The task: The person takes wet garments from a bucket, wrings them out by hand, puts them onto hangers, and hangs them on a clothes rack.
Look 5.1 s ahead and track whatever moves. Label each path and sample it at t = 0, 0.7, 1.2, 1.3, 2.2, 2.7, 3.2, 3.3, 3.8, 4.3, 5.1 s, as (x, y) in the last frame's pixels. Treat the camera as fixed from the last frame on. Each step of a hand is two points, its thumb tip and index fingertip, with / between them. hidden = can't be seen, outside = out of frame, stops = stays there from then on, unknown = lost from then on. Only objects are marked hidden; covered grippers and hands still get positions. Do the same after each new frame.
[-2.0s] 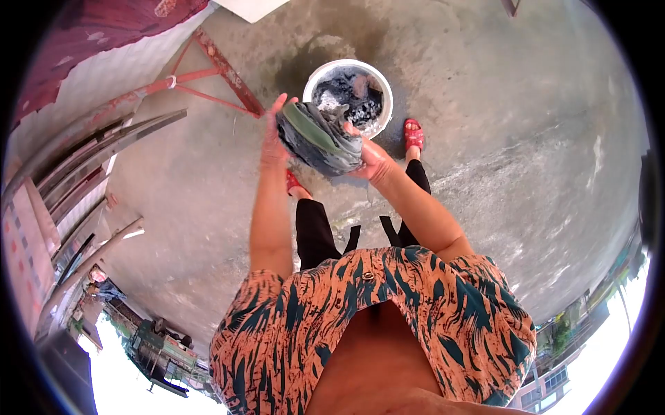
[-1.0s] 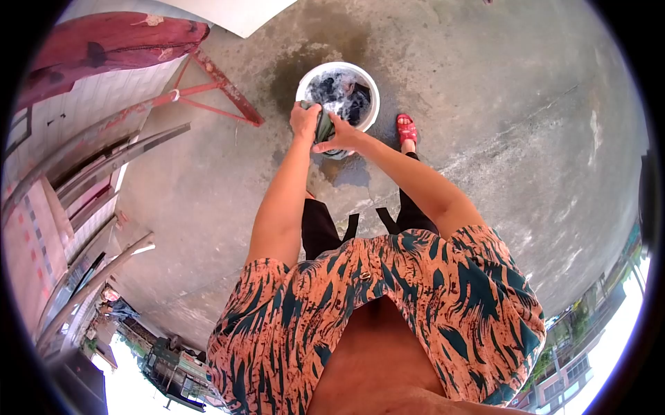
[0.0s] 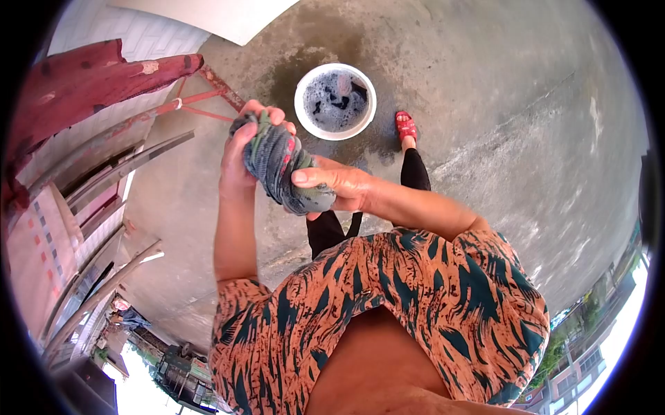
camouflage T-shirt with green collar: (283, 166) (313, 110) (307, 92) (305, 91) (278, 71) (328, 34) (351, 31) (368, 28) outside outside (394, 96)
left hand: (254, 125)/(264, 109) (319, 87)/(309, 78) (286, 73)/(278, 71) (281, 76)/(273, 74) (229, 76)/(251, 57) (247, 66)/(273, 33) outside outside unknown
right hand: (296, 171)/(277, 180) (308, 135)/(324, 102) (308, 116)/(310, 80) (306, 116)/(307, 79) (301, 56)/(295, 46) outside outside outside (481, 5)/(476, 0) outside (532, 70)/(450, 2)

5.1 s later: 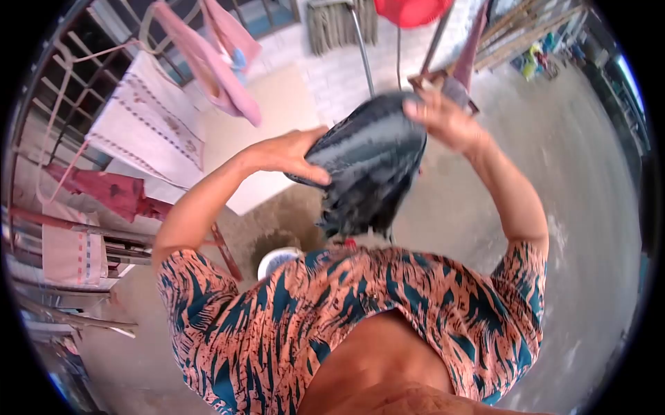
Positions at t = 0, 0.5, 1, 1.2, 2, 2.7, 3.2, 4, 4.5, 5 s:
camouflage T-shirt with green collar: (366, 164) (367, 142) (335, 162) (314, 183) (384, 223) (384, 193) (350, 164) (329, 163) (306, 174) (292, 181)
pink plastic hanger: hidden hidden hidden hidden (243, 16) (299, 169) (335, 109) (285, 158) (275, 146) (265, 162)
left hand: (331, 168)/(331, 141) (312, 153)/(325, 125) (284, 153)/(291, 148) (280, 141)/(289, 129) outside (301, 152)/(305, 143) (337, 155)/(343, 151) (194, 154)/(243, 177) (193, 142)/(243, 163) (197, 147)/(251, 169)
right hand: (404, 115)/(384, 116) (411, 84)/(395, 81) (366, 105)/(352, 120) (379, 198)/(358, 190) (370, 207)/(353, 187) (380, 178)/(358, 161) (361, 116)/(351, 104) (384, 99)/(367, 100) (370, 95)/(350, 103) (341, 130)/(345, 107)

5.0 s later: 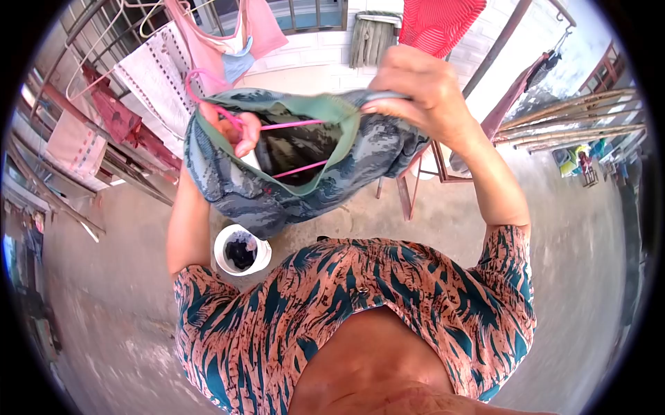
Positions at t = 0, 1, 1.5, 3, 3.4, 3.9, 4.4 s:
camouflage T-shirt with green collar: (301, 156) (357, 120) (370, 127) (358, 120) (424, 87) (428, 36) (477, 66)
pink plastic hanger: (272, 129) (346, 62) (378, 46) (505, 22) hidden hidden hidden
left hand: (197, 103)/(254, 133) (223, 130)/(228, 129) (240, 104)/(236, 91) (478, 17)/(473, 32) outside outside unknown
right hand: (367, 112)/(376, 88) (426, 45)/(426, 37) (454, 46)/(455, 41) (507, 66)/(497, 47) (457, 98)/(439, 97) (445, 54)/(428, 57) (457, 81)/(445, 84)

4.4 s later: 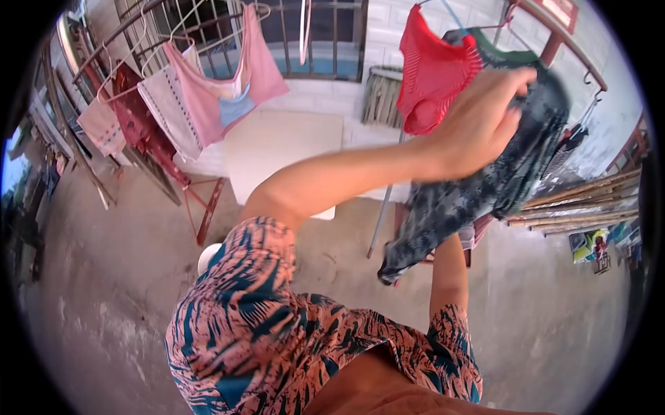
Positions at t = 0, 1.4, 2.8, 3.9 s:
camouflage T-shirt with green collar: (494, 166) (398, 185) stops
black garment: (251, 282) (251, 282) (272, 244) (257, 284)
left hand: (512, 114)/(521, 74) (211, 328)/(211, 324) (227, 282)/(224, 278) (195, 279)/(200, 275)
right hand: (475, 177)/(466, 177) (234, 284)/(233, 279) (182, 240)/(183, 236) (202, 267)/(204, 263)

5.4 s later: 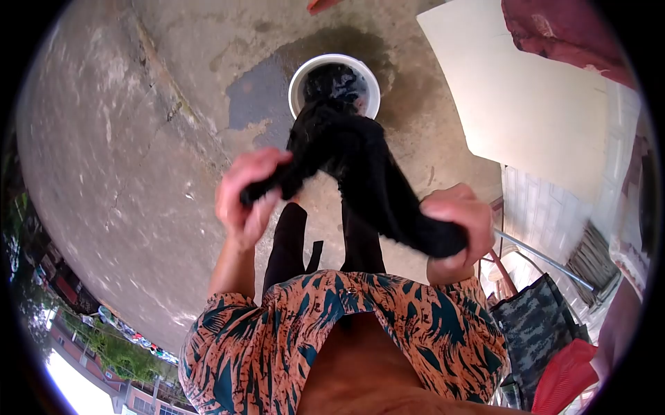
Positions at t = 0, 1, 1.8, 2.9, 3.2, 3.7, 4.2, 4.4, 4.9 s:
black garment: (351, 161) (320, 191) (352, 119) (345, 189) (330, 156) (343, 104) (334, 111) (342, 112) (327, 172)
left hand: (293, 193)/(266, 148) (249, 247)/(262, 224) (360, 148)/(348, 101) (337, 262)/(350, 251) (333, 206)/(340, 182) (330, 123)/(331, 110) (317, 133)/(316, 117) (332, 135)/(336, 118) (320, 227)/(326, 214)
right hand: (446, 228)/(428, 196) (361, 114)/(346, 111) (355, 132)/(350, 118) (365, 125)/(335, 126) (373, 120)/(335, 120) (366, 144)/(348, 149) (349, 125)/(339, 131) (363, 136)/(345, 146) (345, 125)/(325, 122)

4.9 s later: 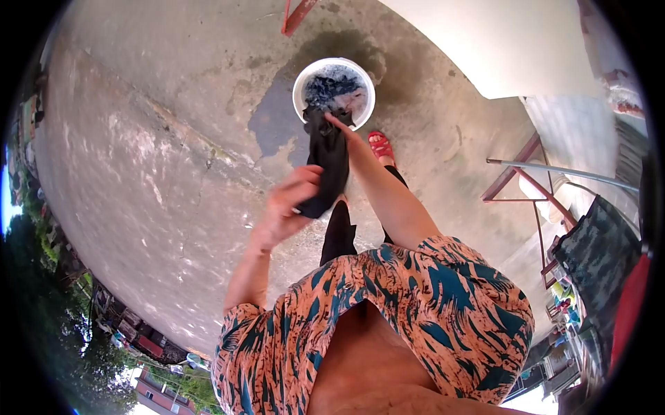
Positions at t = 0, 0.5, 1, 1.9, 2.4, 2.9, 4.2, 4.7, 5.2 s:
black garment: (327, 161) (299, 136) (316, 124) (288, 114) (292, 136) (322, 122) (306, 125) (300, 152) (287, 160)
left hand: (318, 205)/(313, 191) (266, 126)/(294, 108) (294, 95)/(303, 91) (244, 118)/(270, 95) (283, 101)/(282, 87) (309, 88)/(293, 86) (305, 98)/(300, 95) (303, 107)/(295, 74) (281, 190)/(273, 110)
right hand: (336, 117)/(320, 121) (328, 119)/(294, 133) (327, 141)/(324, 128) (335, 110)/(298, 115) (295, 165)/(300, 111) (312, 133)/(319, 118) (302, 142)/(305, 130) (305, 139)/(293, 163) (310, 136)/(253, 172)

